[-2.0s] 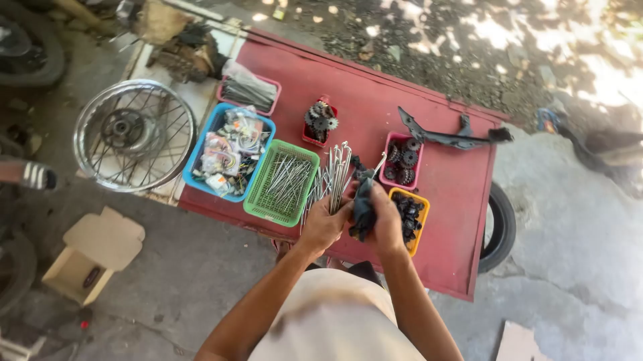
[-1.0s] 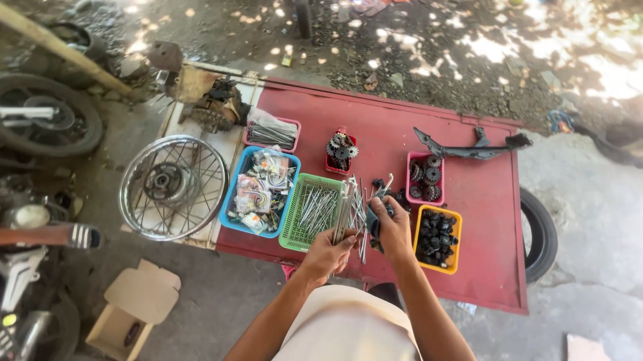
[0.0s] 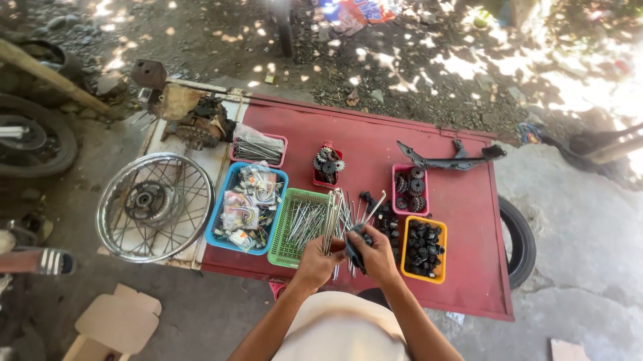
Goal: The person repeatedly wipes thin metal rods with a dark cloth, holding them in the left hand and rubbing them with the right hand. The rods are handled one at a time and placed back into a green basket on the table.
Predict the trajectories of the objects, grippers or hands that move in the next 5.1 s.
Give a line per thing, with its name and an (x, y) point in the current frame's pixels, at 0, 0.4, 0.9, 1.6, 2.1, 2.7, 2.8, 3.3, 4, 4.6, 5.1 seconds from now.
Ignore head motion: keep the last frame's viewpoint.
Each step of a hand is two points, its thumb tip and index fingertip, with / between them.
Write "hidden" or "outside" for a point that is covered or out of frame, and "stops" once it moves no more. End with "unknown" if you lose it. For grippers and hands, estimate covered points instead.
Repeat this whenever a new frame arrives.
dark cloth: (355, 247) (365, 236) (361, 239) (319, 256) (337, 244) (375, 238) (365, 247) (382, 225) (331, 256) (343, 239) (383, 232)
bundle of metal spokes: (332, 222) (333, 217) (331, 225) (312, 222) (315, 226) (342, 226) (335, 220) (339, 226) (330, 224) (314, 213) (347, 234)
single metal spoke: (365, 222) (366, 205) (360, 211) (337, 227) (345, 230) (376, 216) (371, 214) (374, 223) (354, 230) (351, 221) (374, 230)
left hand: (352, 253)/(351, 248) (365, 242)/(358, 241) (359, 255)/(351, 250) (318, 261)/(313, 253) (325, 265)/(320, 258) (366, 256)/(364, 252) (362, 253)/(353, 249) (361, 257)/(357, 254) (335, 261)/(331, 258) (333, 255)/(329, 246) (365, 264)/(364, 259)
right hand: (348, 229)/(349, 236) (360, 225)/(358, 232) (358, 224)/(350, 227) (318, 245)/(316, 244) (341, 229)/(334, 228) (371, 225)/(362, 228) (361, 238)/(355, 241) (381, 210)/(371, 213) (332, 244)/(327, 248) (343, 225)/(335, 225) (384, 211)/(372, 212)

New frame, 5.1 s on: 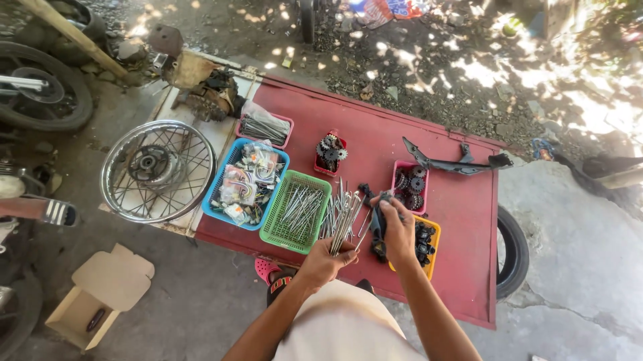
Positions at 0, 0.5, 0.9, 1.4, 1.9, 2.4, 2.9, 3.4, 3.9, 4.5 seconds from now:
dark cloth: (379, 225) (373, 229) (322, 235) (311, 228) (360, 217) (370, 226) (351, 237) (319, 234) (307, 230) (363, 230)
bundle of metal spokes: (344, 224) (346, 225) (316, 197) (300, 200) (323, 214) (336, 230) (330, 219) (310, 199) (305, 202) (332, 224)
single metal spoke: (370, 223) (369, 224) (345, 208) (326, 208) (349, 218) (360, 227) (358, 214) (343, 213) (327, 210) (357, 225)
left hand: (356, 255)/(356, 250) (353, 257)/(354, 254) (324, 231)/(322, 230) (308, 239)/(305, 231) (328, 242)/(329, 240) (344, 258)/(349, 255) (341, 250)/(343, 246) (320, 236)/(317, 232) (313, 241)/(308, 235) (336, 260)/(337, 253)
right hand: (382, 205)/(370, 204) (375, 212)/(368, 208) (324, 223)/(320, 222) (317, 213)/(312, 213) (367, 204)/(362, 199) (372, 213)/(360, 208) (353, 226)/(344, 223) (321, 224)/(318, 222) (306, 224)/(303, 218) (366, 220)/(358, 213)

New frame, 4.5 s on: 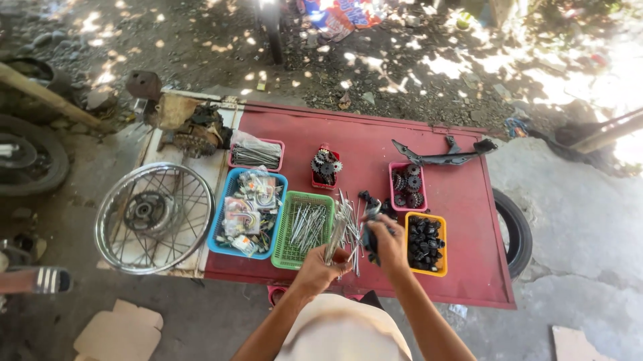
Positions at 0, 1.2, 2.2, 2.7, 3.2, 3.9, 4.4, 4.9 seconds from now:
dark cloth: (370, 235) (336, 241) (332, 255) (326, 259) (309, 234) (320, 239) (373, 231) (388, 238)
bundle of metal spokes: (338, 235) (305, 228) (312, 229) (295, 258) (292, 226) (303, 218) (321, 232) (341, 250)
single metal spoke: (363, 231) (336, 228) (340, 225) hidden hidden hidden hidden hidden
single metal spoke: hidden hidden hidden hidden (302, 225) (326, 221) (359, 227) (375, 233)
left hand: (350, 269)/(349, 262) (322, 265)/(318, 258) (337, 256)/(331, 256) (305, 272)/(316, 278) (296, 243)/(304, 256) (307, 237)/(306, 249) (334, 256)/(335, 260) (350, 273)/(356, 270)
right hand: (370, 224)/(361, 219) (339, 223)/(332, 221) (326, 244)/(324, 244) (322, 252)/(327, 259) (301, 220)/(303, 223) (317, 222)/(317, 227) (377, 207)/(371, 209) (391, 209)/(385, 208)

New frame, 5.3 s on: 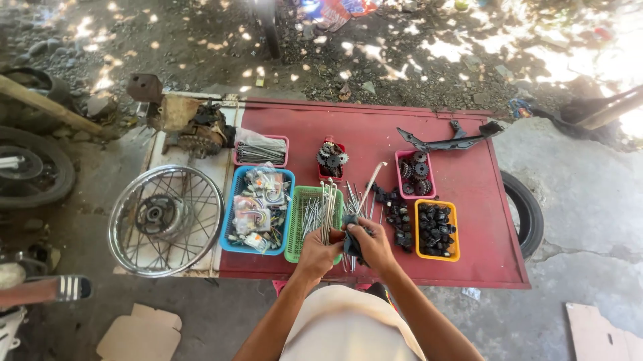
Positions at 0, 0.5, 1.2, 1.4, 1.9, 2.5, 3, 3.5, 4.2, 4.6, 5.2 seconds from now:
dark cloth: (352, 238) (326, 240) (374, 221) (385, 238) (365, 260) (346, 249) (361, 259) (360, 229) (346, 239) (329, 232) (326, 237)
bundle of metal spokes: (328, 213) (316, 215) (332, 213) (346, 221) (343, 239) (331, 220) (345, 225) (327, 215) (311, 227) (301, 212) (309, 212)
single metal spoke: (364, 199) (347, 204) (379, 202) (391, 206) (368, 214) (367, 209) (386, 230) (369, 200) (341, 197) (334, 191) (343, 205)
left hand: (349, 240)/(346, 237) (320, 243)/(320, 247) (356, 247)/(349, 244) (376, 254)/(369, 252) (357, 264)/(360, 268) (344, 251)/(343, 249) (348, 264)/(347, 259) (342, 240)/(344, 241) (342, 246)/(339, 248) (326, 242)/(319, 239) (315, 242)/(317, 241)
right hand: (350, 222)/(346, 227) (329, 225)/(322, 229) (377, 205)/(368, 204) (381, 224)/(376, 226) (359, 245)/(355, 247) (348, 237)/(343, 232) (364, 243)/(361, 236) (360, 214)/(353, 212) (341, 230)/(337, 231) (329, 225)/(320, 223) (328, 227)/(322, 221)

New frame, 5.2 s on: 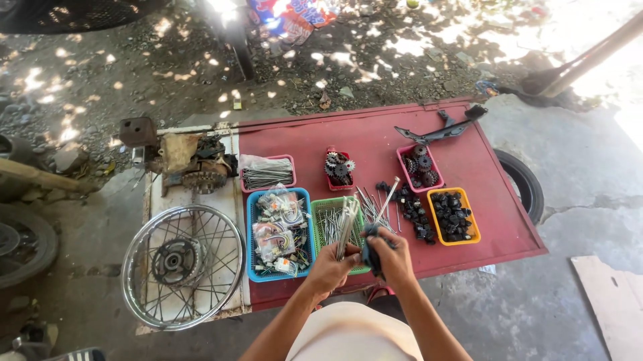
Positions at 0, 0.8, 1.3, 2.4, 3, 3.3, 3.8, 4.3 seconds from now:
dark cloth: (371, 250) (414, 212) (391, 250) (369, 231) (406, 219) (398, 249) (406, 221) (376, 231)
bundle of metal spokes: (346, 229) (378, 240) (359, 238) (333, 235) (365, 242) (369, 238) (370, 244) (344, 248)
single metal spoke: (380, 215) (406, 218) (383, 210) (368, 222) (397, 224) (393, 217) (399, 228) (372, 238)
left hand: (360, 258)/(361, 256) (391, 262)/(397, 261) (390, 261)/(383, 258) (350, 265)/(348, 264) (381, 263)/(385, 265) (400, 264)/(393, 259) (397, 270)/(393, 265) (358, 275)/(361, 273)
right hand: (371, 239)/(362, 235) (412, 197)/(401, 201) (384, 245)/(379, 244) (371, 218)/(363, 217) (404, 202)/(396, 207) (393, 239)/(386, 239) (402, 210)/(394, 211) (376, 216)/(369, 215)

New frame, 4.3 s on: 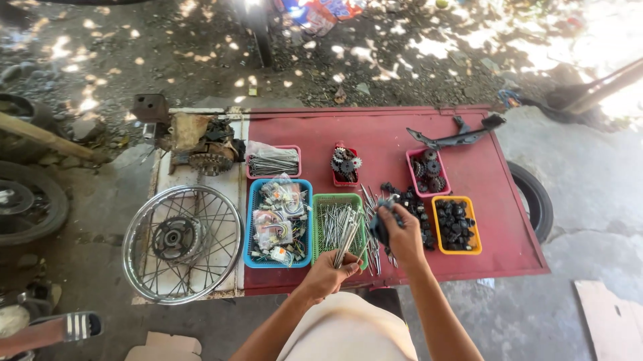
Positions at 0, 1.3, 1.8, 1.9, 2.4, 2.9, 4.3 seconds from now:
dark cloth: (380, 226) (377, 261) (369, 239) (364, 235) (346, 241) (388, 220) (367, 241)
bundle of metal spokes: (346, 239) (342, 238) (353, 234) (345, 230) (328, 220) (347, 231) (337, 231)
single metal spoke: hidden hidden (360, 231) (355, 228) (356, 214) (379, 220) (373, 212)
left hand: (357, 267)/(360, 266) (350, 251)/(362, 253) (360, 247)/(371, 259) (351, 244)/(363, 255) (339, 239)/(343, 246) (352, 255)/(357, 264) (354, 258)/(351, 255)
right hand: (381, 210)/(374, 209) (366, 251)/(368, 257) (355, 230)/(355, 230) (352, 226)/(353, 225) (337, 224)/(335, 223) (394, 200)/(385, 204) (363, 223)/(360, 228)

